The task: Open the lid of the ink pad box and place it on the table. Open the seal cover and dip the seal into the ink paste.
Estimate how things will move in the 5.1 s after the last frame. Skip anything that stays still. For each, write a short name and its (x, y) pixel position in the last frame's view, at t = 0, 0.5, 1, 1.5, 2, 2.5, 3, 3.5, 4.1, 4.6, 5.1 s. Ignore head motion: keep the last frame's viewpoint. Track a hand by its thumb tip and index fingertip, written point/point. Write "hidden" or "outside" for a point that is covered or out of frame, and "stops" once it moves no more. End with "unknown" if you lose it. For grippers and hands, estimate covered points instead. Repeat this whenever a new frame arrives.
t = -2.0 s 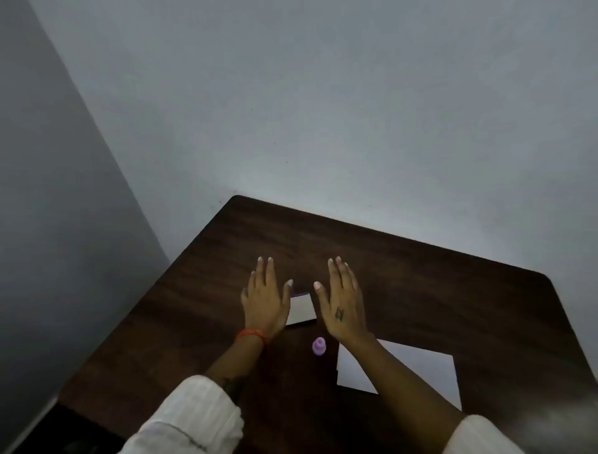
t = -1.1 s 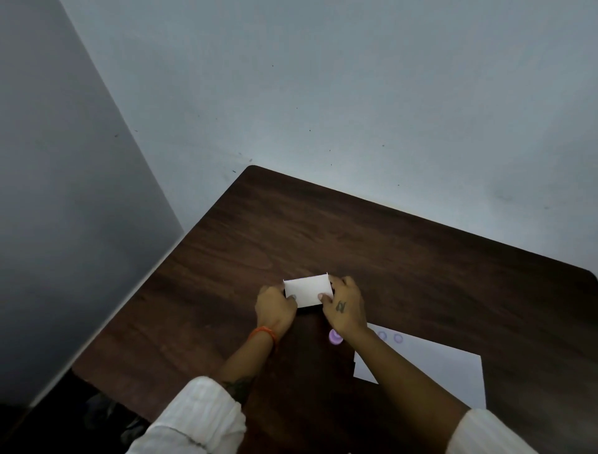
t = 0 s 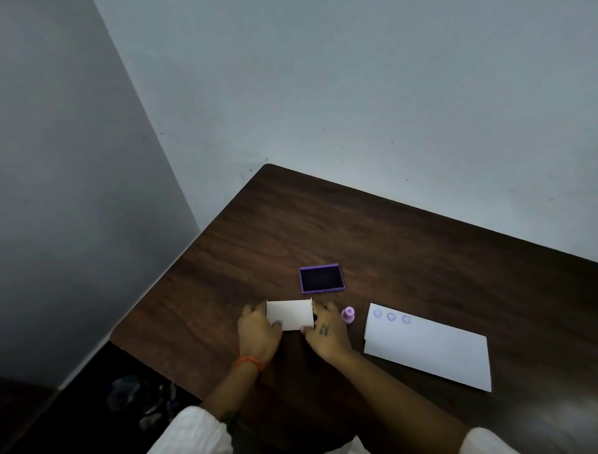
small pink stamp: (349, 313) (349, 312) (349, 312) (352, 302) (356, 301) (367, 297) (377, 294) (365, 287) (320, 285) (317, 287) (319, 276)
round pink stamp cap: (348, 318) (347, 314) (346, 309) (346, 304) (349, 302) (348, 304) (352, 323) stops
left hand: (279, 319)/(263, 299) (343, 314)/(334, 276) (343, 311)/(349, 304) (351, 308)/(351, 293) (354, 306)/(351, 289) (353, 312)/(351, 290) (355, 325)/(359, 315) (320, 291)/(307, 256) (319, 292)/(309, 262) stops
right hand: (300, 325)/(310, 297) (343, 300)/(352, 279) (347, 308)/(348, 307) (353, 298)/(351, 297) (356, 298)/(356, 293) (372, 299)/(365, 292) (382, 302)/(376, 289) (367, 291)/(363, 279) (325, 283)/(315, 275) (322, 283)/(310, 273) (322, 273)/(320, 273)

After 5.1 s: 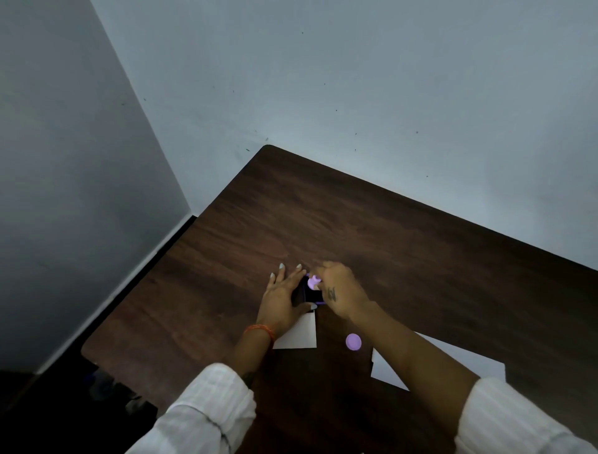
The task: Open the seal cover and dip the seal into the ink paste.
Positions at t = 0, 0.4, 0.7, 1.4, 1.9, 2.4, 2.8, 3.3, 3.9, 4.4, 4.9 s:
small pink stamp: (315, 282) (313, 285) (305, 277) (304, 289) (313, 285) (313, 283) (326, 284) (327, 283) (337, 286) (340, 280) (424, 310)
left hand: (312, 300)/(304, 264) (312, 300)/(304, 264) (303, 296)/(297, 260) (303, 296)/(296, 260) (303, 294)/(295, 258) (304, 294)/(295, 258) (306, 294)/(296, 258) (306, 294)/(296, 258) (309, 295)/(299, 258) (309, 296)/(300, 259) (315, 293)/(294, 253)
right hand: (319, 280)/(317, 279) (315, 284)/(311, 276) (311, 275)/(310, 278) (310, 286)/(302, 280) (314, 283)/(312, 278) (317, 281)/(313, 286) (325, 279)/(323, 277) (327, 278)/(325, 280) (336, 281)/(333, 280) (341, 278)/(338, 283) (423, 318)/(416, 307)

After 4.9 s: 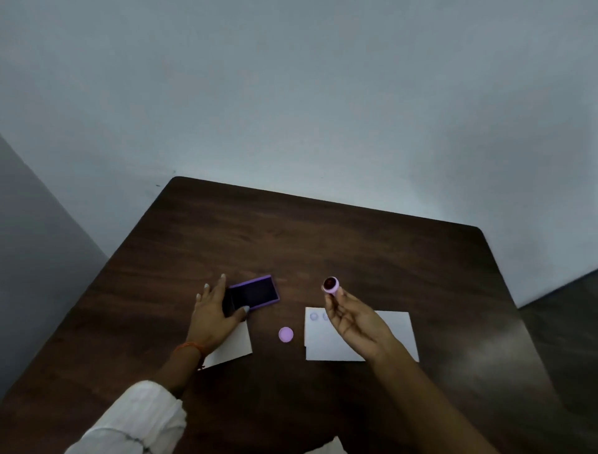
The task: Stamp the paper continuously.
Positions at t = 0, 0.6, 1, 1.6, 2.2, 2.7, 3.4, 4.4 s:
small pink stamp: (332, 286) (387, 316) (368, 307) (356, 313) (353, 316) (353, 315) (359, 310) (362, 336)
left hand: (247, 304)/(220, 272) (345, 335)/(334, 298) (346, 337)/(336, 300) (348, 338)/(337, 301) (348, 337)/(336, 302) (347, 339)/(337, 301) (347, 332)/(335, 294) (289, 334)/(286, 323)
right hand: (332, 293)/(326, 286) (386, 316)/(380, 312) (363, 304)/(364, 303) (354, 320)/(354, 306) (353, 319)/(351, 309) (351, 323)/(350, 308) (357, 309)/(356, 308) (361, 338)/(354, 335)

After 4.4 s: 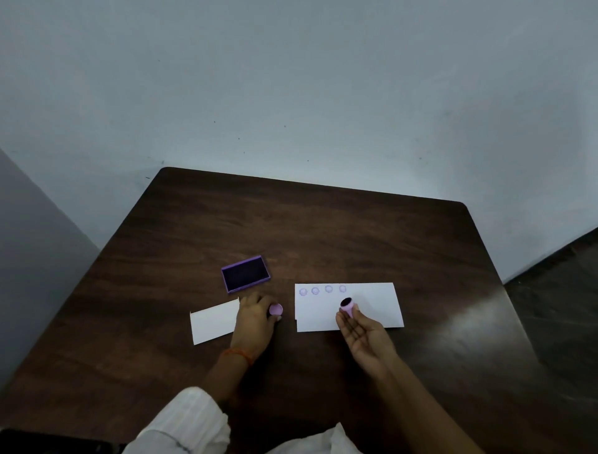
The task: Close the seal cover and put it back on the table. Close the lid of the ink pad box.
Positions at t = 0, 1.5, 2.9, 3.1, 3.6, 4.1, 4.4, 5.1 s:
white ink pad lid: (216, 321) (216, 321) (216, 321) (216, 321) (216, 321) (216, 321) (217, 322) (225, 291)
small pink stamp: (348, 306) (293, 293) (291, 289) (287, 287) (278, 293) (278, 294) (278, 294) hidden
round pink stamp cap: (276, 310) (282, 294) (280, 289) (277, 288) (276, 298) stops
left hand: (279, 310)/(276, 299) (286, 302)/(284, 286) (283, 298)/(280, 282) (282, 302)/(275, 280) (264, 304)/(253, 286) (210, 300)/(194, 287) (200, 323)/(176, 315) (210, 298)/(192, 288)
right hand: (346, 307)/(340, 305) (289, 297)/(286, 284) (286, 290)/(284, 283) (282, 286)/(281, 282) (276, 295)/(276, 294) (242, 295)/(250, 269) (230, 314)/(239, 292) (239, 288)/(244, 267)

